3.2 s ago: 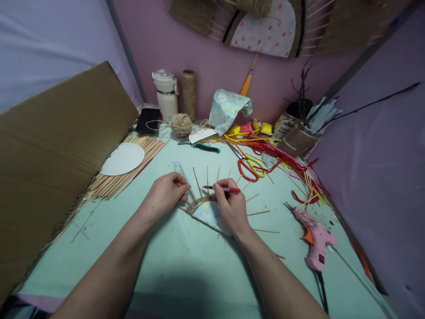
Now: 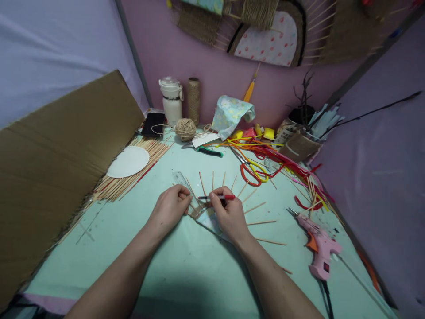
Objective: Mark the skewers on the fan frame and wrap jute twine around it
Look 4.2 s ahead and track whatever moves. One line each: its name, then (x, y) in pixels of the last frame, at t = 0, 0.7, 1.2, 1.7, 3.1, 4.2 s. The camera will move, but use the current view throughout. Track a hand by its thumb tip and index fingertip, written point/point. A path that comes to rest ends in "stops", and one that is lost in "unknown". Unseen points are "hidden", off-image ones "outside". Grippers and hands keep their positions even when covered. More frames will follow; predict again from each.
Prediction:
red and silver pen: (218, 198) (217, 197) (217, 197) (217, 197) (217, 200) (219, 187)
clear plastic ruler: (185, 190) (185, 190) (186, 190) (186, 190) (176, 181) (182, 188)
left hand: (192, 197)/(191, 197) (191, 196)/(191, 197) (192, 196)/(191, 197) (191, 197)/(191, 197) (180, 184)/(179, 183) (186, 193)/(185, 192)
right hand: (211, 193)/(210, 199) (210, 194)/(210, 199) (210, 194)/(210, 199) (210, 193)/(211, 199) (201, 228)/(202, 200) (204, 216)/(207, 205)

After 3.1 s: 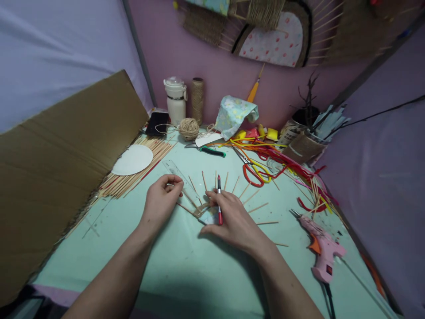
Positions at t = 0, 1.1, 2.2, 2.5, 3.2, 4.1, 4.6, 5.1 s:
red and silver pen: (219, 199) (221, 186) (225, 199) (218, 195) (214, 196) (214, 196) (214, 197) (220, 194)
clear plastic ruler: (179, 180) (184, 186) (185, 186) (186, 187) (185, 187) (186, 187) (185, 187) (179, 181)
left hand: (183, 182)/(181, 182) (188, 192)/(187, 190) (189, 193)/(187, 192) (189, 194)/(187, 192) (188, 193)/(188, 192) (188, 193)/(188, 192) (189, 193)/(188, 192) (184, 183)/(181, 183)
right hand: (203, 226)/(205, 199) (206, 215)/(209, 204) (218, 193)/(209, 190) (213, 190)/(211, 196) (210, 191)/(209, 199) (209, 191)/(209, 200) (209, 192)/(208, 200) (206, 209)/(205, 197)

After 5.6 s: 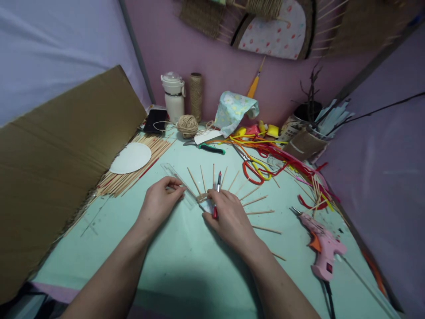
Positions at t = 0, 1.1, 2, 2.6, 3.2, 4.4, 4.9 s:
red and silver pen: (218, 192) (216, 190) (216, 189) (217, 189) (224, 189) (210, 196) (209, 195)
left hand: (186, 187)/(181, 185) (187, 195)/(182, 185) (189, 196)/(182, 194) (188, 197)/(183, 195) stops
right hand: (209, 211)/(206, 197) (208, 212)/(205, 200) (208, 212)/(204, 198) (208, 212)/(204, 198) (214, 194)/(206, 187) (205, 192)/(203, 197) (204, 192)/(202, 197)

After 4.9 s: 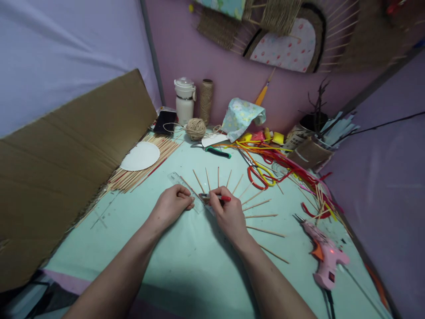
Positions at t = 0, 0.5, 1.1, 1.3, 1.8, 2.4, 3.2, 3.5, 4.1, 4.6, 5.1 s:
red and silver pen: (216, 197) (215, 197) (245, 192) (249, 195) (186, 218) (185, 216) (227, 197) (224, 195) (221, 195) (236, 199) (253, 209)
clear plastic ruler: (185, 191) (185, 191) (161, 167) (144, 162) (146, 165) (148, 166) (176, 154) (176, 143) (177, 137) (193, 147) hidden
semicircular fan frame with skewers: (216, 212) (216, 212) (216, 212) (216, 212) (216, 212) (216, 212) (223, 206) (222, 207) (223, 206) (225, 211) (231, 212)
left hand: (193, 198)/(190, 195) (193, 198)/(190, 195) (167, 174)/(162, 171) (159, 173)/(154, 170) (162, 172)/(157, 168) (163, 171)/(157, 166) (175, 156)/(179, 151) (172, 149)/(176, 149) (174, 155)/(175, 152) (188, 159)/(185, 153) unknown
right hand: (211, 193)/(208, 198) (212, 193)/(209, 198) (235, 191)/(228, 184) (236, 195)/(229, 188) (182, 237)/(176, 240) (175, 239)/(175, 235) (210, 206)/(211, 204) (205, 208)/(207, 206) (207, 210)/(205, 207) (215, 209)/(212, 209) (231, 211)/(226, 211)

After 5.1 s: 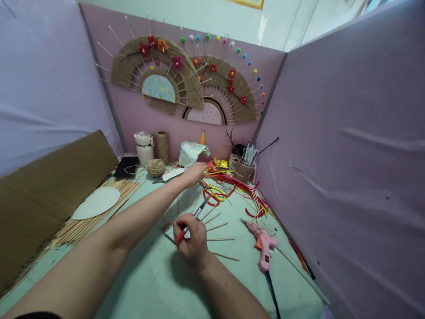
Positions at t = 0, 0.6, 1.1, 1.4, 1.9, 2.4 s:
red and silver pen: (193, 219) (207, 201) hidden hidden hidden hidden
semicircular fan frame with skewers: (188, 233) (191, 241) (186, 234) (189, 234) (187, 221) (167, 212)
right hand: (176, 224)/(174, 227) (208, 201)/(203, 197) (194, 196)/(200, 184) (190, 244)/(193, 214) (184, 237)/(189, 204) (165, 231)/(169, 198)

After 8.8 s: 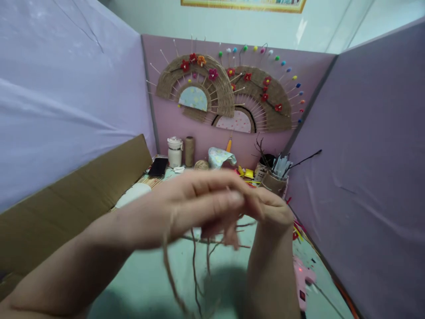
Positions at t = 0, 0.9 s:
left hand: (244, 198)/(257, 219) (258, 157)/(271, 150)

